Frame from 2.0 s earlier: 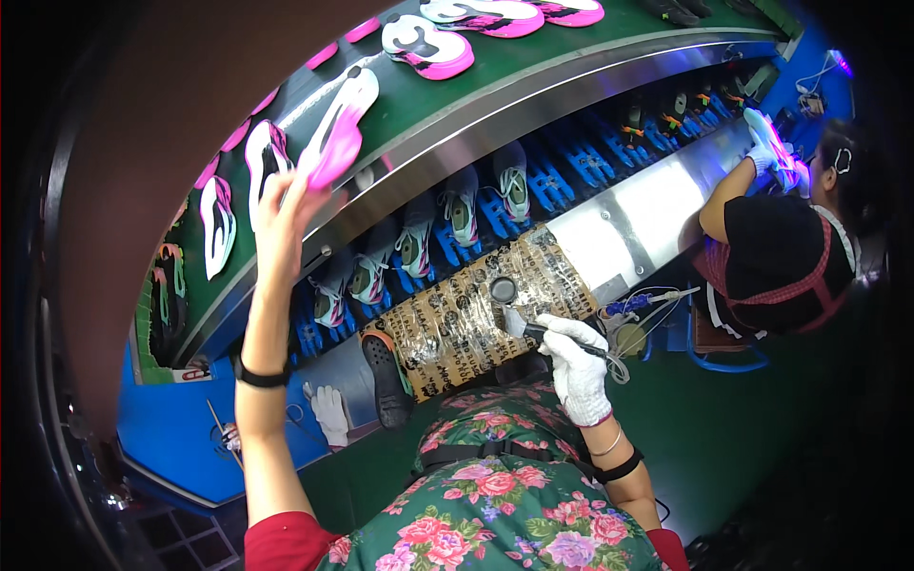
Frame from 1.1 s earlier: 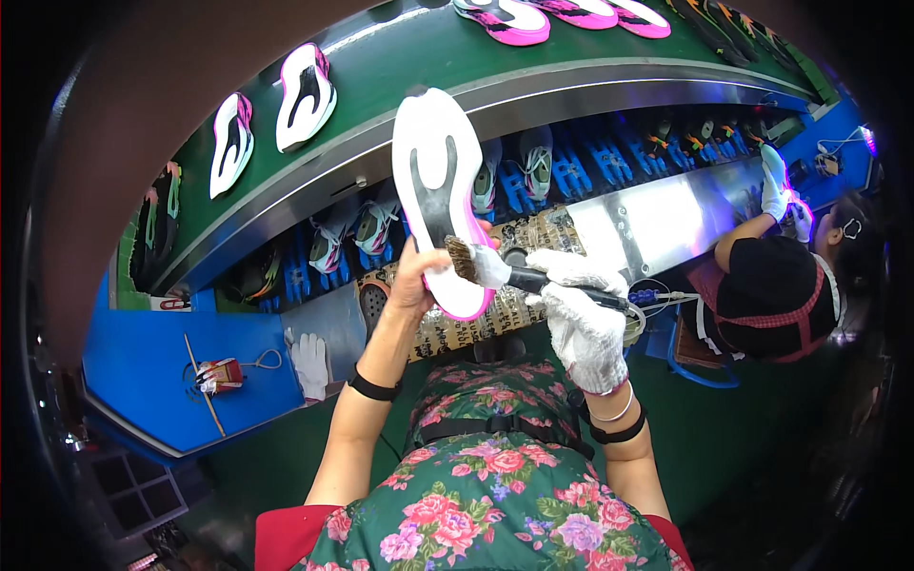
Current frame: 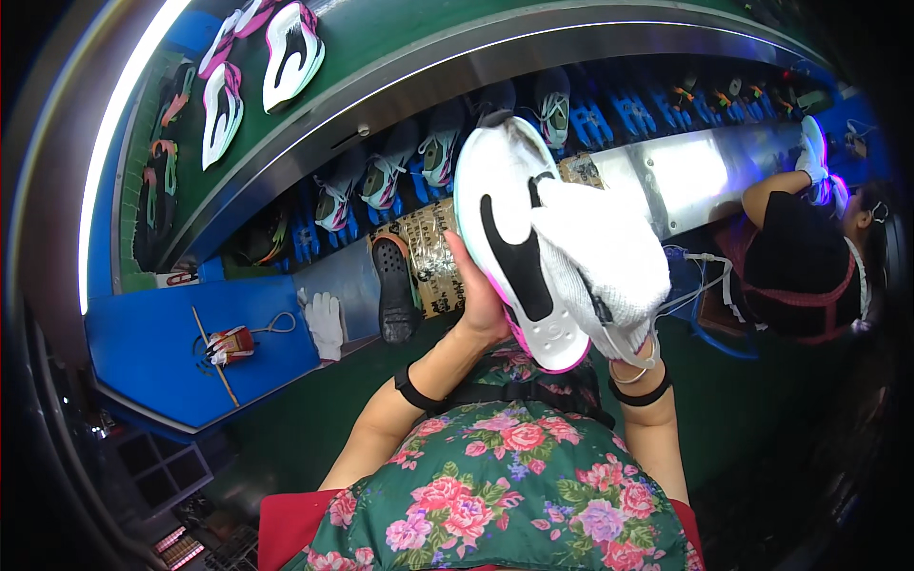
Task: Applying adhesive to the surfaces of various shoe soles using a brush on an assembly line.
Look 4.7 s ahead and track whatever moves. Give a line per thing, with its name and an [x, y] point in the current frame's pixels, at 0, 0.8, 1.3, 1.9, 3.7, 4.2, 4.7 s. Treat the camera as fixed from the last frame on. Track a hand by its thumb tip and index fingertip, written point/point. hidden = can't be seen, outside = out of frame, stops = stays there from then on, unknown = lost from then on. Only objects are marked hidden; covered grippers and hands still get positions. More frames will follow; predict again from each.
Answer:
white and pink shoe sole: [520, 246] [517, 254] [509, 229] [500, 232] [483, 196] [540, 231] [542, 247]
black-handled glue brush: [560, 200] [550, 220] [513, 267] [531, 271] [519, 343] [515, 325] [513, 325]
left hand: [441, 230]/[518, 203] [480, 250]/[510, 222] [438, 243]/[544, 231] [428, 225]/[544, 242] [404, 163]/[525, 164] [483, 167]/[545, 193] [532, 182]/[558, 219]
right hand: [563, 267]/[557, 243] [550, 312]/[539, 264] [524, 316]/[504, 297] [543, 330]/[532, 313] [533, 371]/[528, 352] [526, 362]/[516, 350] [539, 362]/[518, 352]

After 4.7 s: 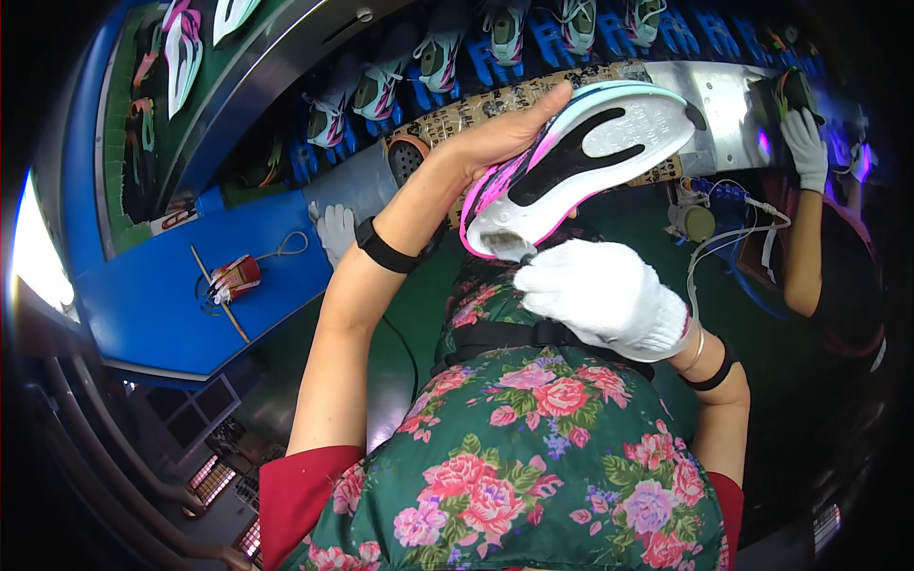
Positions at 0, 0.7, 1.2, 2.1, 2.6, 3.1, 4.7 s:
white and pink shoe sole: [574, 163] [590, 158] [566, 158] [561, 139] [542, 125] [558, 127] [490, 48]
black-handled glue brush: [531, 260] [556, 241] [580, 257] [613, 189] [608, 145] [560, 148] [549, 198]
left hand: [563, 82]/[597, 129] [584, 72]/[613, 120] [526, 75]/[605, 124] [460, 158]/[579, 116] [489, 128]/[573, 108] [504, 162]/[575, 146] [422, 69]/[558, 42]
right hand: [560, 307]/[534, 296] [580, 286]/[558, 274] [603, 271]/[598, 261] [624, 245]/[626, 231] [620, 233]/[613, 206] [587, 257]/[557, 204] [558, 263]/[546, 247]

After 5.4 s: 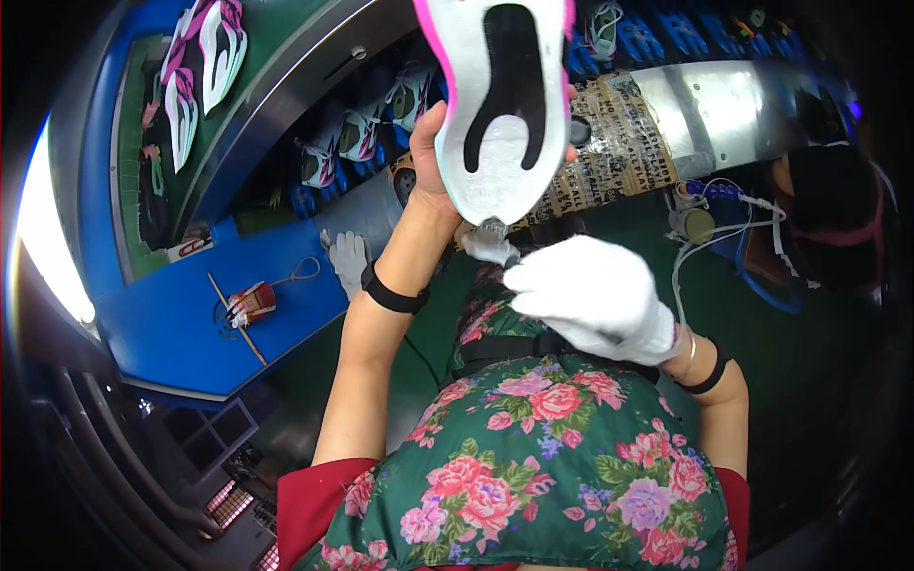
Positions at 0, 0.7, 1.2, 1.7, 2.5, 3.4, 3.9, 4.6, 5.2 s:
white and pink shoe sole: [503, 89] [556, 96] [515, 143] [183, 48] outside stops
white and pink shoe sole: hidden hidden hidden outside hidden [377, 46] [554, 135] [589, 163] [557, 167]
black-handled glue brush: [514, 263] [525, 266] [552, 141] [596, 176] [596, 208] [630, 163] [619, 140] [641, 85] [578, 171]
left hand: [412, 90]/[528, 65] [462, 90]/[561, 87] [473, 149]/[547, 142] [190, 69]/outside outside [386, 120]/[394, 85] [532, 190]/[564, 141] [507, 148]/[587, 126] [493, 161]/[555, 139]
right hand: [540, 305]/[520, 299] [553, 299]/[546, 287] [580, 173]/[555, 159] [601, 192]/[600, 171] [593, 213]/[591, 197] [645, 197]/[651, 173] [641, 179]/[643, 144] [632, 188]/[632, 138] [606, 236]/[593, 188]

